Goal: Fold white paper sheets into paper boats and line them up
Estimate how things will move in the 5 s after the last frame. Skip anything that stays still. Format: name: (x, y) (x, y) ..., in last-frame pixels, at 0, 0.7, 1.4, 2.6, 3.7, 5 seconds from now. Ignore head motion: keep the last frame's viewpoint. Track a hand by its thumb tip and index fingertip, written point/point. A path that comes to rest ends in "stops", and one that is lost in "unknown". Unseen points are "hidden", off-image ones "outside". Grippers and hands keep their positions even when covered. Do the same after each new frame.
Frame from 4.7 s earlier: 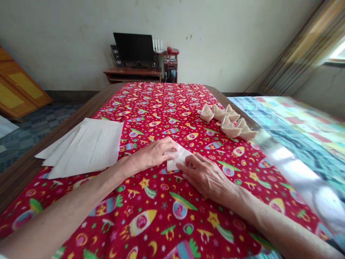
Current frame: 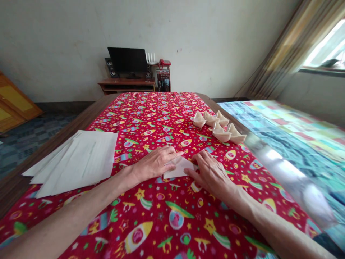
folded white paper: (178, 168) (175, 162) (176, 162) (173, 165) (174, 161) (174, 161)
left hand: (175, 166)/(184, 156) (173, 163)/(174, 152) (172, 162)/(176, 148) (164, 160)/(168, 158) (163, 158)/(166, 149) (163, 157)/(164, 152)
right hand: (188, 168)/(194, 166) (184, 152)/(185, 153) (185, 156)/(182, 148) (185, 159)/(186, 161) (187, 155)/(186, 154) (188, 153)/(187, 153)

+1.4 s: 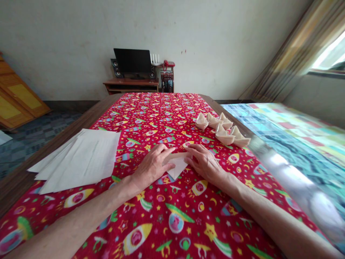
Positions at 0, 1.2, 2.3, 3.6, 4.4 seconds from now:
left hand: (173, 164)/(177, 149) (165, 162)/(169, 159) (164, 159)/(167, 150) (164, 158)/(166, 153) (164, 156)/(168, 153)
right hand: (187, 158)/(184, 150) (187, 161)/(187, 163) (189, 157)/(187, 156) (189, 155)/(189, 155) (186, 169)/(180, 159)

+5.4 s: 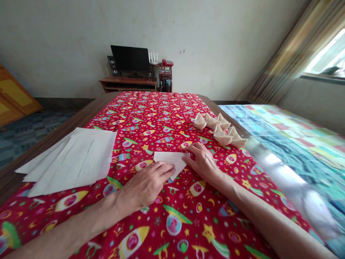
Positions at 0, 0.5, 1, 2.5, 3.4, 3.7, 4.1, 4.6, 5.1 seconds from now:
folded white paper: (172, 161) (173, 161) (172, 160) (175, 163) (174, 162) (173, 162) (173, 163) (173, 162) (173, 149)
left hand: (162, 178)/(180, 172) (162, 179)/(178, 171) (162, 179)/(180, 172) (169, 166)/(175, 163) (172, 186)/(177, 166) (162, 182)/(168, 165) (154, 170)/(160, 164) (166, 163)/(166, 150) (163, 148)/(165, 149)
right hand: (184, 156)/(184, 152) (184, 157)/(185, 153) (182, 157)/(181, 154) (185, 164)/(184, 167) (188, 181)/(178, 167) (193, 181)/(184, 166) (194, 175)/(187, 168) (185, 163)/(188, 160) (187, 148)/(187, 151)

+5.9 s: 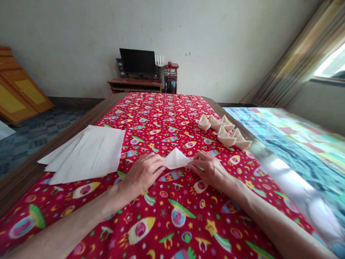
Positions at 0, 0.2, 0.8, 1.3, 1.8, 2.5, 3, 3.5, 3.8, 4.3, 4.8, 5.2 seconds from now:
folded white paper: (176, 160) (176, 158) (175, 158) (177, 157) (176, 156) (175, 158) (175, 156) (175, 157) (175, 156) (175, 150) (170, 154) (177, 158)
left hand: (165, 167)/(166, 169) (163, 159)/(161, 163) (162, 158)/(164, 152) (179, 178)/(183, 163) (177, 178)/(183, 163) (163, 165)/(169, 156) (173, 165)/(175, 158) (173, 164)/(174, 157) (172, 160)/(174, 158) (171, 152)/(169, 136) (173, 156)/(178, 154) (167, 156)/(174, 142)
right hand: (190, 166)/(191, 168) (190, 160)/(194, 166) (188, 158)/(195, 164) (189, 158)/(194, 162) (182, 178)/(178, 164) (180, 167)/(183, 166) (181, 163)/(180, 165) (179, 163)/(179, 164) (180, 162)/(180, 163) (185, 154)/(187, 158) (179, 160)/(181, 160) (188, 155)/(187, 157)

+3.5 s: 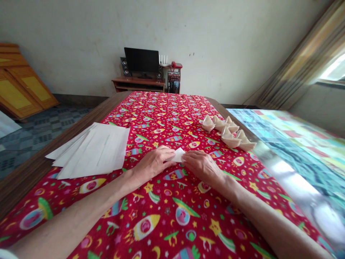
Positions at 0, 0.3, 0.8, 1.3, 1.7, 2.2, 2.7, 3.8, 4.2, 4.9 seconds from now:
folded white paper: (179, 156) (179, 156) (179, 150) (174, 153) (182, 157) (180, 163) stops
left hand: (177, 163)/(178, 157) (176, 159)/(177, 157) (176, 151)/(174, 136) (177, 156)/(182, 153) (171, 156)/(179, 142) (172, 161)/(181, 157) (171, 164)/(178, 158) (174, 168)/(173, 169) (173, 162)/(170, 165) (173, 160)/(171, 158)
right hand: (184, 162)/(183, 164) (184, 161)/(183, 162) (189, 154)/(190, 158) (184, 159)/(185, 159) (192, 155)/(191, 157) (189, 163)/(188, 165) (188, 164)/(187, 165) (187, 167)/(186, 168) (189, 162)/(188, 165) (187, 161)/(191, 164)

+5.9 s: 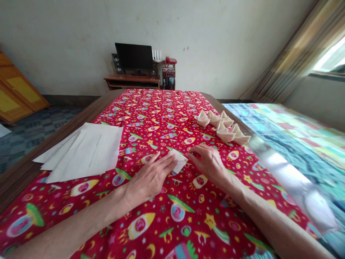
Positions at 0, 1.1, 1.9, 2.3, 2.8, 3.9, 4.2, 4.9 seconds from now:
folded white paper: (177, 161) (174, 161) (174, 162) (174, 161) (177, 162) (175, 162) (175, 161) (182, 152)
left hand: (161, 174)/(180, 163) (150, 161)/(160, 155) (165, 163)/(164, 164) (164, 159)/(162, 163) (169, 167)/(179, 163) (150, 168)/(166, 164) (161, 157)/(161, 158) (176, 149)/(176, 144)
right hand: (188, 155)/(189, 159) (190, 166)/(191, 171) (183, 160)/(185, 161) (183, 158)/(186, 160) (182, 158)/(186, 160) (190, 166)/(188, 166) (189, 165)/(187, 167) (185, 151)/(183, 155)

